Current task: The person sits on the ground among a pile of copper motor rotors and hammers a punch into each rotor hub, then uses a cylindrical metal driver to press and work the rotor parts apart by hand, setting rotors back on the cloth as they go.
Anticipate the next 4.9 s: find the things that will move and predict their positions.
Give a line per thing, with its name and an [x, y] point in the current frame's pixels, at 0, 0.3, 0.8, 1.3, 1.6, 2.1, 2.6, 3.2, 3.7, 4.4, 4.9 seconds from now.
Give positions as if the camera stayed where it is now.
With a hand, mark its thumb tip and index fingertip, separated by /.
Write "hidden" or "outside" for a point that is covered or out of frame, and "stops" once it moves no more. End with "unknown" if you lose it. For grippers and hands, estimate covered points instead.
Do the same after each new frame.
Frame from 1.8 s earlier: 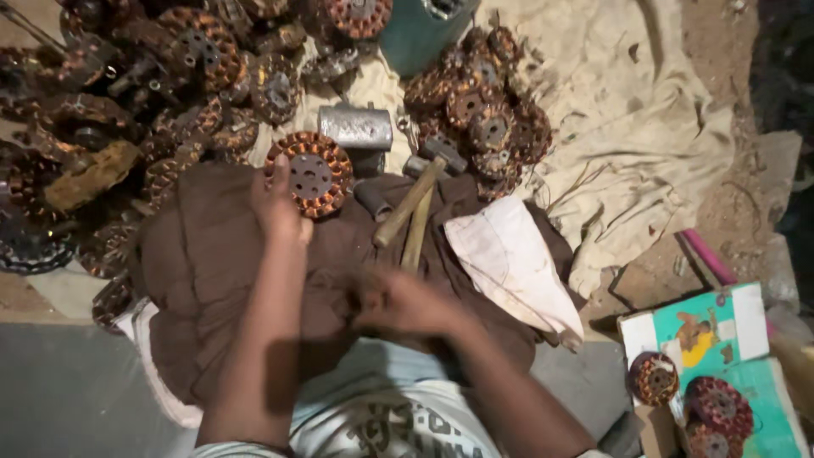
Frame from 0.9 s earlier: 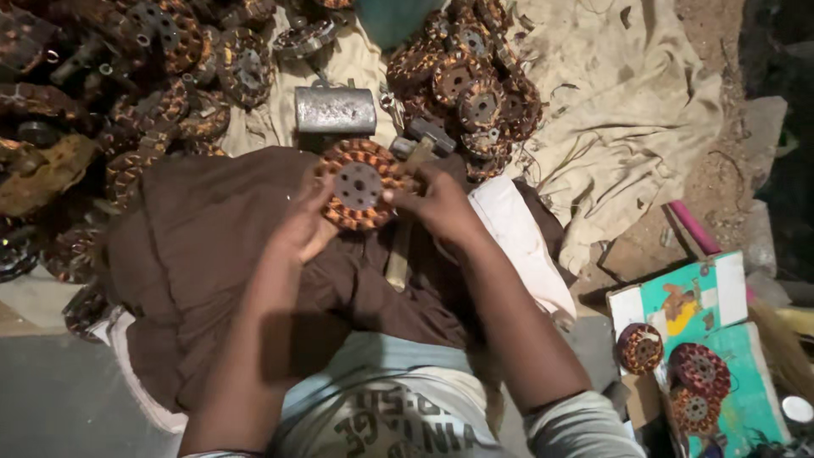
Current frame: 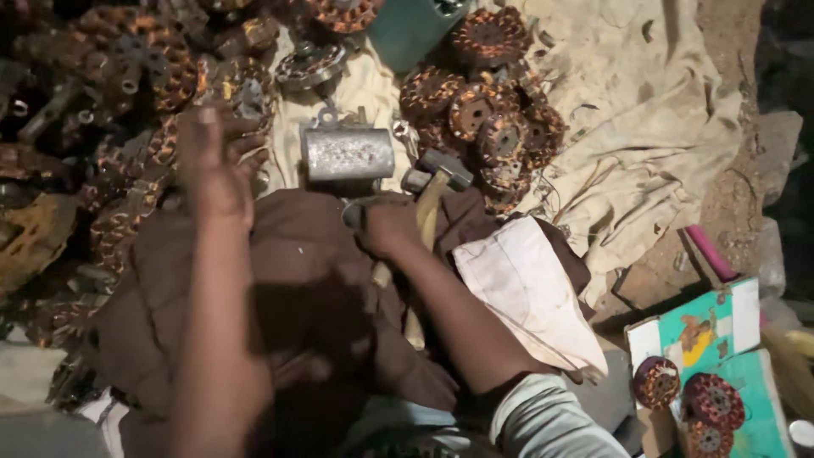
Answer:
dark hollow metal cylinder: [357, 216] [373, 210] [409, 192] [416, 185] [426, 183] [446, 163] [461, 284] [540, 333] outside [381, 294] [395, 364]
thin steel shaft: hidden hidden hidden [395, 301] [389, 280] [377, 236] [323, 217] [336, 283] [391, 290] [321, 278] [364, 288]
left hand: [210, 112]/[220, 107] [311, 148]/[304, 144] [365, 193]/[412, 202] [397, 309]/[396, 293] [394, 320]/[392, 303] [360, 255]/[369, 241] [328, 223]/[339, 204] [340, 296]/[355, 271] [372, 301]/[392, 272] [316, 294]/[330, 251] [370, 309]/[382, 270]
right hand: [355, 232]/[371, 216] [378, 229]/[378, 197] [439, 201]/[408, 176] [400, 194]/[418, 163] [427, 164]/[419, 165] [439, 174]/[445, 126] [430, 292]/[470, 222] [485, 337]/[553, 262] outside/[813, 427] [388, 295]/[393, 256] [392, 327]/[404, 309]

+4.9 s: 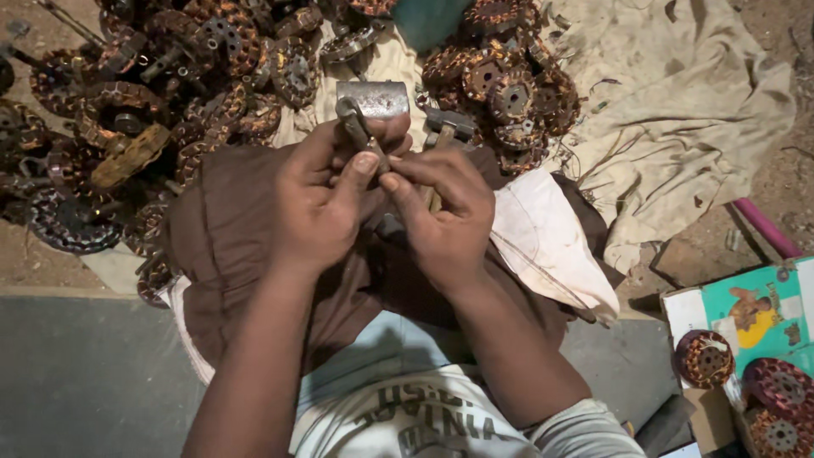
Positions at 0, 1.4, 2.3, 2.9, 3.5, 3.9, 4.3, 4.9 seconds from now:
thin steel shaft: [364, 137] [357, 166] [366, 154] [344, 138] [367, 129] [362, 128] [361, 138] [349, 145]
left hand: [368, 154]/[378, 126] [359, 169]/[358, 143] [389, 169]/[392, 155] [358, 142]/[361, 127] [382, 145]/[378, 145] [375, 132]/[366, 129] [374, 143]/[370, 138] [363, 153]/[363, 149]
right hand: [387, 177]/[396, 161] [437, 164]/[447, 130] [397, 186]/[408, 185] [430, 168]/[437, 134] [396, 169]/[400, 165] [384, 157]/[386, 157] [388, 160]/[389, 162] [394, 180]/[396, 162]

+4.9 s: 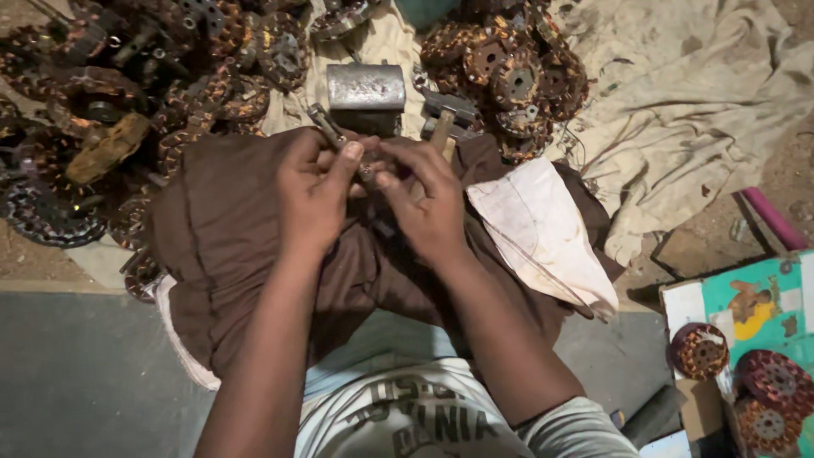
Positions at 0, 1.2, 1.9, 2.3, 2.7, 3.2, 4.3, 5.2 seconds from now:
thin steel shaft: [338, 140] [352, 168] [415, 94] [396, 93] [416, 99] [419, 121] [350, 126] [442, 69]
left hand: [353, 148]/[353, 143] [356, 167]/[359, 158] [329, 142]/[366, 130] [349, 136]/[372, 138] [359, 135]/[370, 137] [392, 151]/[381, 127] [347, 131]/[343, 137] [368, 145]/[369, 128]
right hand: [386, 177]/[388, 158] [418, 191]/[425, 159] [409, 111]/[428, 76] [408, 100]/[407, 61] [415, 107]/[426, 78] [432, 120]/[453, 95] [359, 151]/[360, 123] [451, 67]/[479, 43]

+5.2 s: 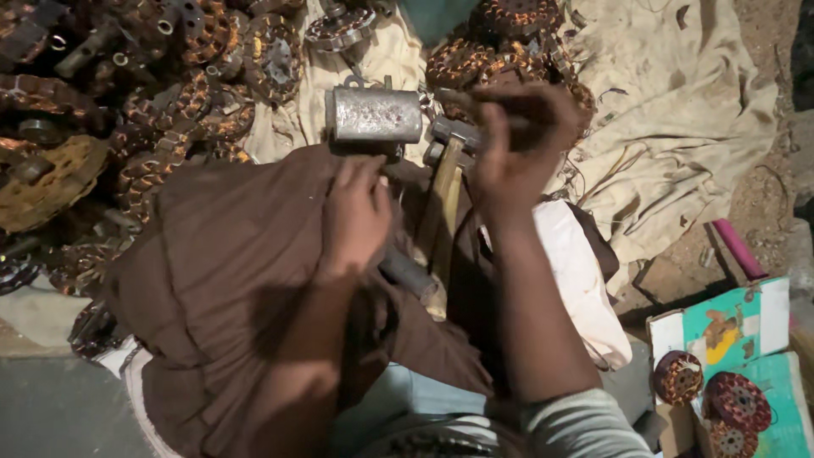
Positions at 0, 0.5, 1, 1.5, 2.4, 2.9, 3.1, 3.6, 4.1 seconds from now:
dark hollow metal cylinder: [407, 272] [407, 272] [407, 272] [396, 261] [412, 116] [413, 115] [408, 121] [423, 132] hidden
thin steel shaft: [477, 107] [440, 121] hidden hidden hidden hidden hidden hidden hidden
copper-wound rotor with cream insulation: outside outside outside outside outside outside outside [319, 104] [410, 130]
left hand: [374, 175]/[375, 157] [372, 167]/[371, 160] [381, 170]/[377, 167] [383, 177]/[380, 171] outside outside outside [272, 54]/[332, 46] [423, 187]/[440, 66]
right hand: [486, 105]/[526, 85] [448, 105]/[472, 83] outside [399, 278]/[389, 237] [384, 146]/[405, 102] [375, 148]/[398, 101] [373, 152]/[395, 108] [393, 174]/[415, 119] [395, 161]/[410, 118]

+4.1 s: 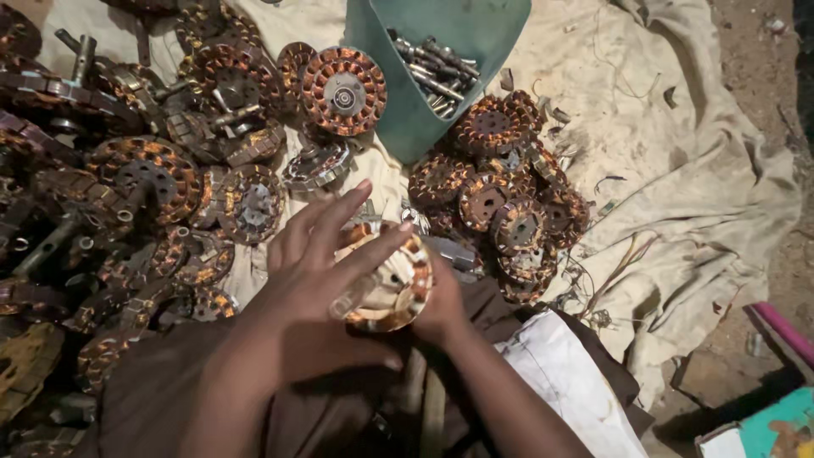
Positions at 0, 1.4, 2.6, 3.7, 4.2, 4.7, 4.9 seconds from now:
copper-wound rotor with cream insulation: [382, 276] [383, 260] [398, 251] [388, 235] [386, 227] [386, 226] [391, 231]
large long-handled hammer: [435, 401] [435, 401] [556, 441] outside hidden hidden outside
small wooden-handled hammer: [418, 356] [422, 340] [404, 317] stops
left hand: [393, 353]/[398, 232] [403, 301]/[370, 208] [416, 291]/[379, 197] [406, 275]/[369, 180] [405, 274]/[369, 181] [405, 273]/[362, 179] [407, 276]/[368, 185]
right hand: [374, 298]/[389, 246] [421, 283]/[465, 252] [536, 340]/[553, 285] [507, 277]/[515, 267] [758, 309]/[739, 259] unknown

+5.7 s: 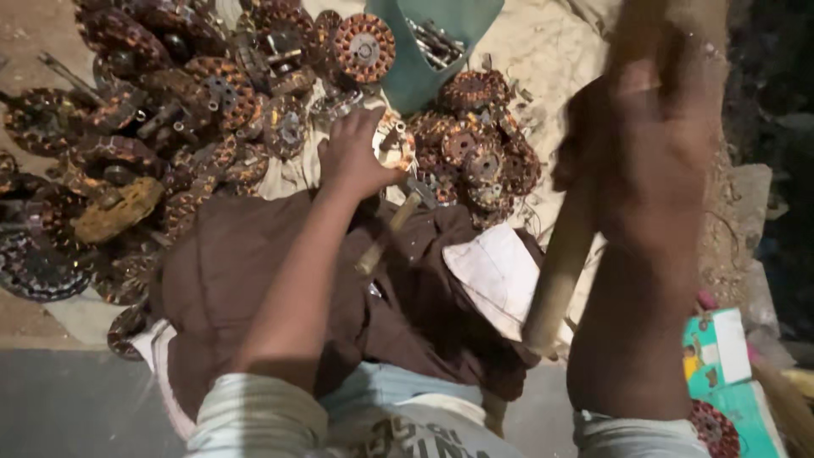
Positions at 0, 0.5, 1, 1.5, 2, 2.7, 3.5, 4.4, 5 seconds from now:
large long-handled hammer: [604, 134] [528, 173] [501, 212] [484, 208] [488, 190] [489, 201] [590, 133] [520, 207] [573, 190]
right hand: [624, 101]/[669, 38] [504, 124]/[513, 119] [478, 157]/[471, 138] [459, 161]/[459, 143] [475, 144]/[498, 99] [462, 157]/[463, 115] [571, 138]/[619, 77] [506, 188]/[520, 135] [576, 166]/[583, 123]

